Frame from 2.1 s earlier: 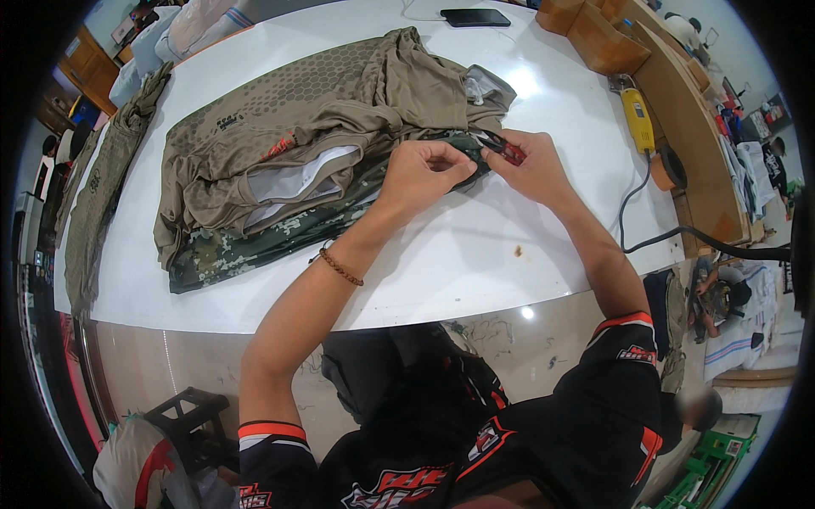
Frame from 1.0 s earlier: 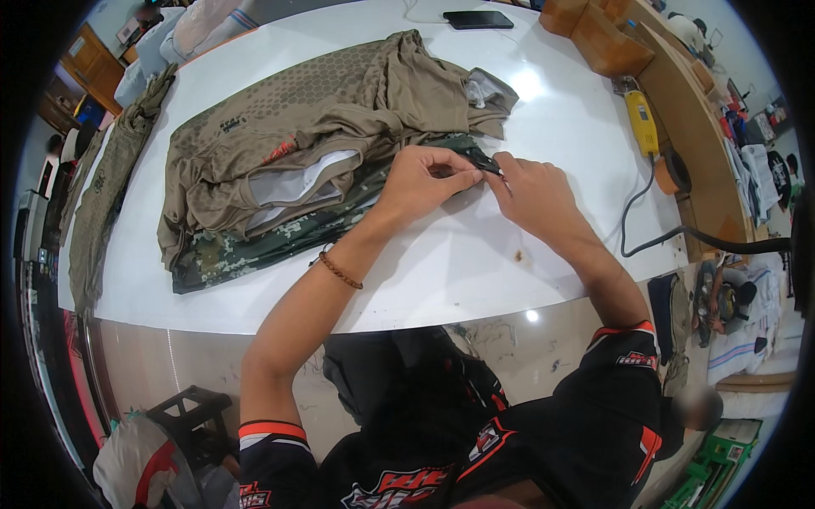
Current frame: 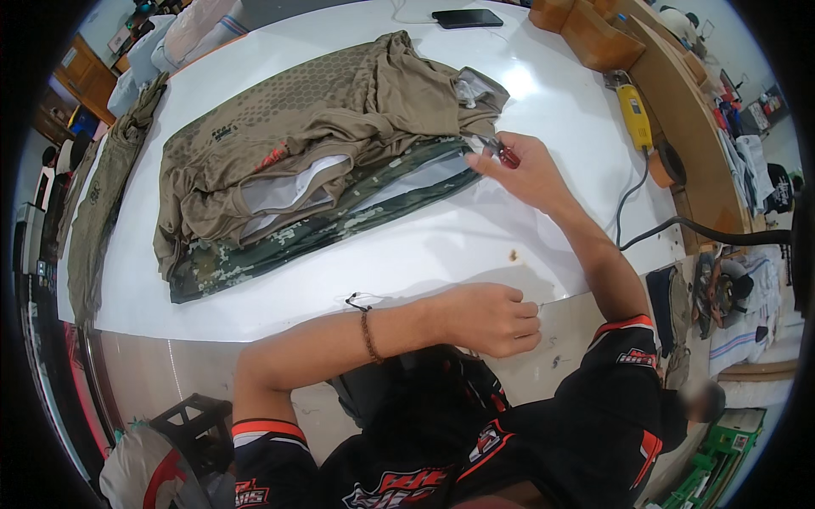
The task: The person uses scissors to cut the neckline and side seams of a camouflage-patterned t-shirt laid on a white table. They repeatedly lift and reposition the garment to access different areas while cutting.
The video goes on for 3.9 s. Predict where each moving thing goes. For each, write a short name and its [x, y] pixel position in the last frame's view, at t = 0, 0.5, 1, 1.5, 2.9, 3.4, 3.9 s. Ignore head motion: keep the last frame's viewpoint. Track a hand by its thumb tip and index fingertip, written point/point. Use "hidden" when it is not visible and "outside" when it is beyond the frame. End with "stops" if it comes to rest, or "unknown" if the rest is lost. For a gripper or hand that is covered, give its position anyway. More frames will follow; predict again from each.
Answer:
red-handled thread snips: [502, 151] [494, 156] [503, 152] [500, 171] [504, 167] [502, 166] [503, 158]
green camouflage t-shirt: [325, 227] [307, 234] [313, 235] [316, 233] stops
left hand: [511, 333]/[528, 328] [454, 171]/[465, 147] [453, 186]/[462, 178] [467, 182]/[469, 169] [474, 196]/[475, 190] [473, 197]/[475, 193] [477, 209]/[483, 203]
right hand: [477, 159]/[491, 163] [473, 171]/[479, 166] [480, 164]/[485, 169] [481, 182]/[483, 187] [485, 174]/[483, 159] [487, 171]/[483, 158] [489, 163]/[490, 153]

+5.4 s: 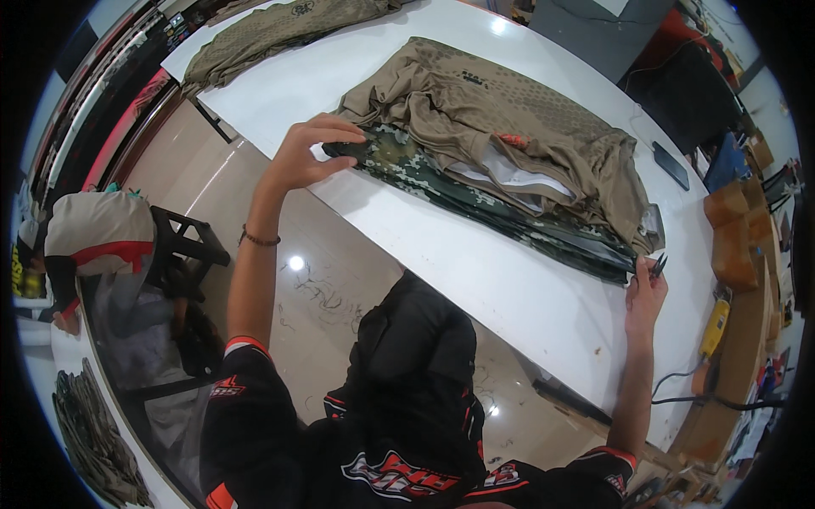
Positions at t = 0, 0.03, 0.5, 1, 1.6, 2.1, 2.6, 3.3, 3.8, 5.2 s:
green camouflage t-shirt: [471, 204] [473, 205] [495, 201] [491, 194] [501, 201] [488, 194] [487, 193] [493, 206] [498, 207] [501, 208]
left hand: [350, 159]/[359, 140] [354, 161]/[365, 143] [357, 120]/[357, 116] [353, 102]/[365, 99] [336, 94]/[335, 97] [341, 89]/[344, 95] [344, 97]/[348, 98] [350, 122]/[347, 115] [320, 106]/[322, 111] [324, 104]/[321, 108]

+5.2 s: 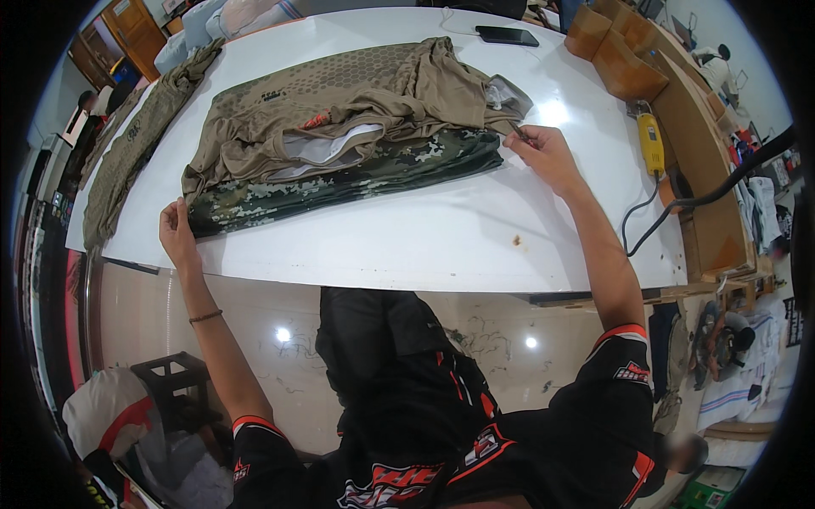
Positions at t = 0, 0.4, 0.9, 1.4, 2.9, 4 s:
red-handled thread snips: [523, 135] [525, 138] [530, 149] [531, 150] [523, 187] [527, 106]
right hand: [507, 141]/[504, 144] [507, 146]/[505, 146] [523, 153]/[531, 158] [519, 153]/[526, 156] [509, 149]/[505, 167] [509, 111]/[508, 113]

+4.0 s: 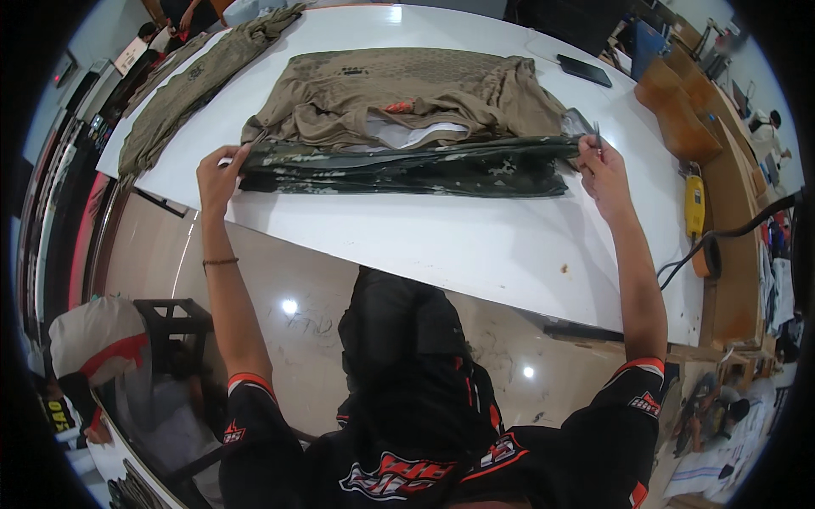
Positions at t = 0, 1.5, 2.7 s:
red-handled thread snips: [597, 141] [576, 159] [587, 161]
green camouflage t-shirt: [407, 169] [423, 132] [387, 137]
left hand: [246, 147]/[243, 151] [282, 170]/[280, 163] [252, 159]/[241, 150]
right hand: [580, 142]/[578, 144] [567, 166]/[564, 164] [582, 152]/[579, 150]

